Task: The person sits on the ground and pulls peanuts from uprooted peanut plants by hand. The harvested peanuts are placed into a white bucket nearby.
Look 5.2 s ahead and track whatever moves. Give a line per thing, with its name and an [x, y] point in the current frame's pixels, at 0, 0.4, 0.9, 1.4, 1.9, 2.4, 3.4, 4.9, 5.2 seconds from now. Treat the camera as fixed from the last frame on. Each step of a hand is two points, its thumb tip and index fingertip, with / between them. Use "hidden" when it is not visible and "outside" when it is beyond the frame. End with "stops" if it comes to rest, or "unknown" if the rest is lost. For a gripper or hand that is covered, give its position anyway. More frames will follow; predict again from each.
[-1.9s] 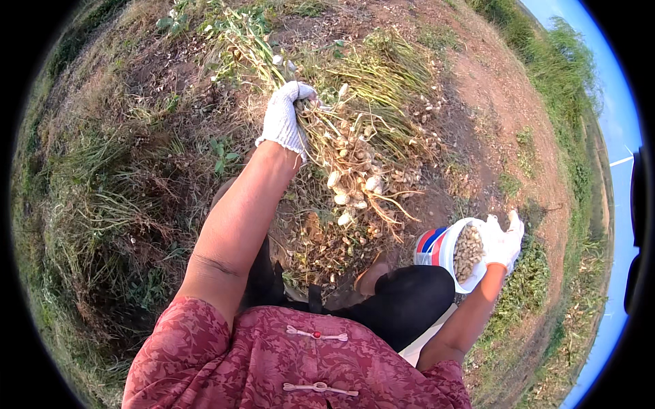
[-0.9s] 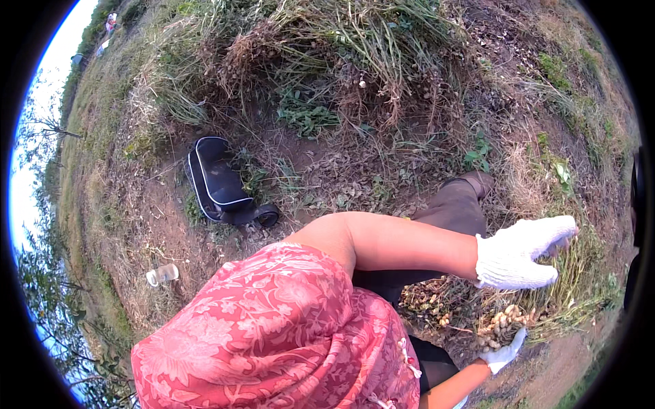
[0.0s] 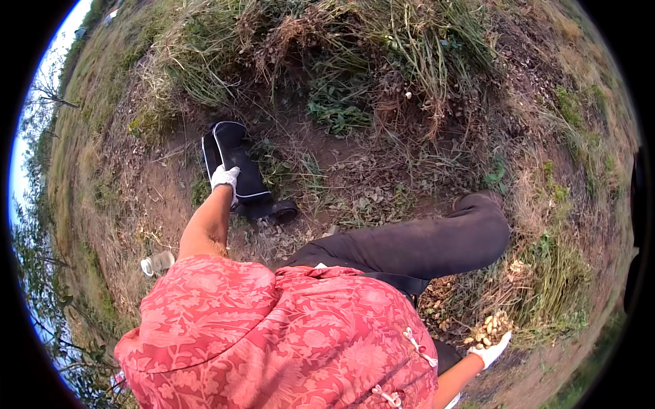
bunch of uprooted peanut plants: [517, 331] [518, 328] [516, 331] [514, 331] [509, 337] [518, 355] [552, 345] [560, 298] [563, 304]
black bag with white piping: [236, 167] [262, 161] [264, 172] [269, 168] [274, 163] [257, 164] hidden hidden hidden
left hand: [238, 168]/[233, 166] [286, 172]/[278, 157] [266, 170]/[261, 172] [293, 164]/[281, 161] [295, 172]/[291, 167] [259, 167]/[260, 166] [542, 367]/[549, 356] [550, 314]/[555, 308] [553, 321]/[557, 316]
right hand: [511, 332]/[506, 325] [511, 330]/[506, 322] [508, 332]/[504, 322] [507, 333]/[503, 324] [503, 338]/[500, 326] [510, 360]/[512, 337] [516, 351]/[543, 362] [531, 347]/[529, 342] [541, 365]/[542, 362]

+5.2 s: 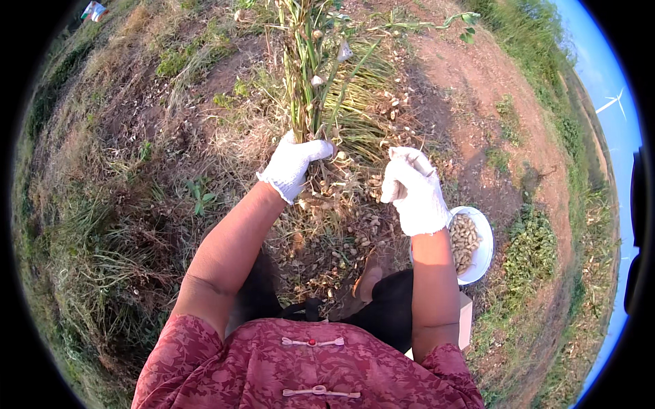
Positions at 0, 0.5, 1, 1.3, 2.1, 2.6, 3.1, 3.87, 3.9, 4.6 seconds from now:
bunch of uprooted peanut plants: [307, 131] [334, 147] [330, 145] [314, 135] [344, 161] [307, 147] [304, 142] [326, 144] [325, 147] [298, 132]
left hand: [328, 147]/[329, 133] [351, 171]/[352, 154] [350, 168]/[352, 155] [329, 154]/[334, 140] [352, 184]/[358, 171] [319, 170]/[327, 153] [316, 160]/[343, 140] [334, 146]/[334, 148] [338, 149]/[339, 150] [316, 141]/[322, 145]
right hand: [397, 161]/[395, 154] [386, 150]/[380, 163] [396, 155]/[386, 168] [473, 156]/[456, 170] [397, 152]/[400, 156] [485, 205]/[492, 207] [384, 176]/[381, 163] [342, 191]/[353, 173] [338, 195]/[351, 175] [339, 203]/[351, 160]

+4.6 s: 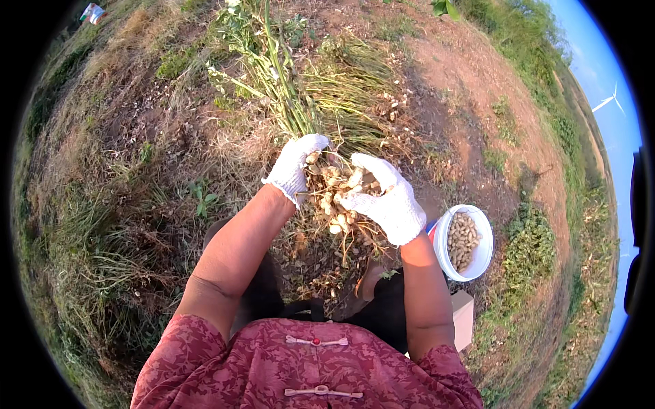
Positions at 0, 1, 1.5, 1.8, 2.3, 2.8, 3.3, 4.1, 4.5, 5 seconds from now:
bunch of uprooted peanut plants: [305, 131] [307, 133] [308, 131] [295, 125] [316, 137] [322, 140] [313, 135] [319, 142] [319, 142] [284, 127]
left hand: [323, 139]/[328, 143] [323, 147]/[326, 138] [325, 141]/[327, 142] [314, 128]/[316, 130] [335, 145]/[329, 143] [339, 150]/[331, 131] [335, 141]/[320, 120] [340, 148]/[327, 125] [341, 146]/[325, 123] [303, 122]/[300, 124]
right hand: [346, 199]/[358, 157] [340, 191]/[343, 186] [343, 202]/[350, 193] [384, 170]/[382, 166] [326, 202]/[341, 181] [337, 193]/[348, 188] [369, 170]/[369, 175] [337, 186]/[339, 192] [338, 194]/[341, 189] [384, 171]/[380, 178]

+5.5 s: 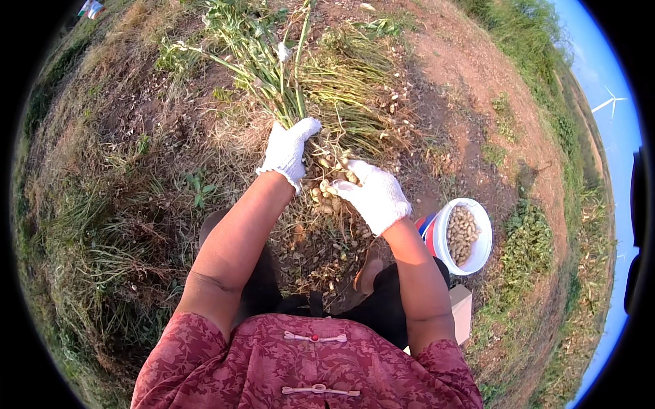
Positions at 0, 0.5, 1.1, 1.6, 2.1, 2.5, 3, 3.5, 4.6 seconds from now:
bunch of uprooted peanut plants: [294, 119] [280, 115] [291, 118] [278, 116] [285, 113] [288, 116] [296, 120] [291, 117] [271, 108]
left hand: [316, 119]/[309, 114] [301, 114]/[302, 116] [314, 119]/[317, 120] [293, 113]/[294, 116] [303, 117]/[304, 117] [309, 122]/[311, 120] [315, 126]/[317, 122] [308, 123]/[316, 120] [293, 110]/[297, 107]
right hand: [336, 185]/[350, 166] [385, 159]/[380, 165] [366, 162]/[363, 162] [490, 187]/[492, 189] [431, 179]/[426, 167] [326, 194]/[331, 165] [318, 197]/[333, 172] [341, 184]/[338, 174] [426, 180]/[422, 178]

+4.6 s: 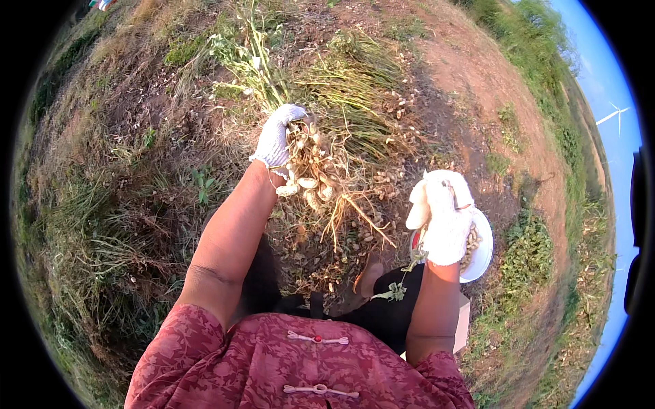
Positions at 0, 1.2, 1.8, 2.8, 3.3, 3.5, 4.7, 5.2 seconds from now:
bunch of uprooted peanut plants: [280, 107] [307, 119] [311, 123] [295, 139] [315, 184] [261, 180] [298, 208] [326, 177]
left hand: [302, 110]/[305, 108] [315, 127]/[334, 119] [323, 132]/[340, 125] [319, 148]/[318, 147] [340, 203]/[325, 174] [310, 197]/[288, 167] [329, 221]/[309, 194] [348, 188]/[330, 168]
right hand: [431, 184]/[427, 183] [344, 216]/[343, 211] [336, 201]/[335, 195] [428, 213]/[430, 201] [352, 310]/[356, 295] [388, 351]/[370, 345] [347, 301]/[343, 296] [364, 256]/[356, 252]

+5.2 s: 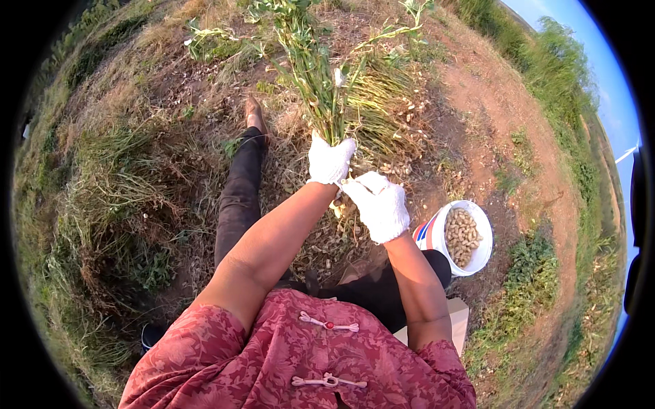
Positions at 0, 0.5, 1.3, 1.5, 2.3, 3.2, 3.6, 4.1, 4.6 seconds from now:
bunch of uprooted peanut plants: [333, 134] [289, 126] [289, 131] [269, 132] [262, 133] [259, 135] [271, 139] [249, 147] [276, 136]
left hand: [349, 144]/[337, 128] [312, 127]/[311, 127] [313, 134]/[292, 121] [291, 125]/[286, 124] [287, 131]/[269, 125] [282, 131]/[269, 125] [295, 137]/[281, 130] [270, 138]/[268, 139] [299, 129]/[279, 125]
right hand: [355, 192]/[348, 187] [384, 169]/[376, 170] [336, 178]/[342, 173] [359, 172]/[359, 177] [332, 183]/[339, 178] [354, 170]/[351, 184] [324, 196]/[327, 180] [384, 158]/[377, 154] [319, 189]/[333, 177]

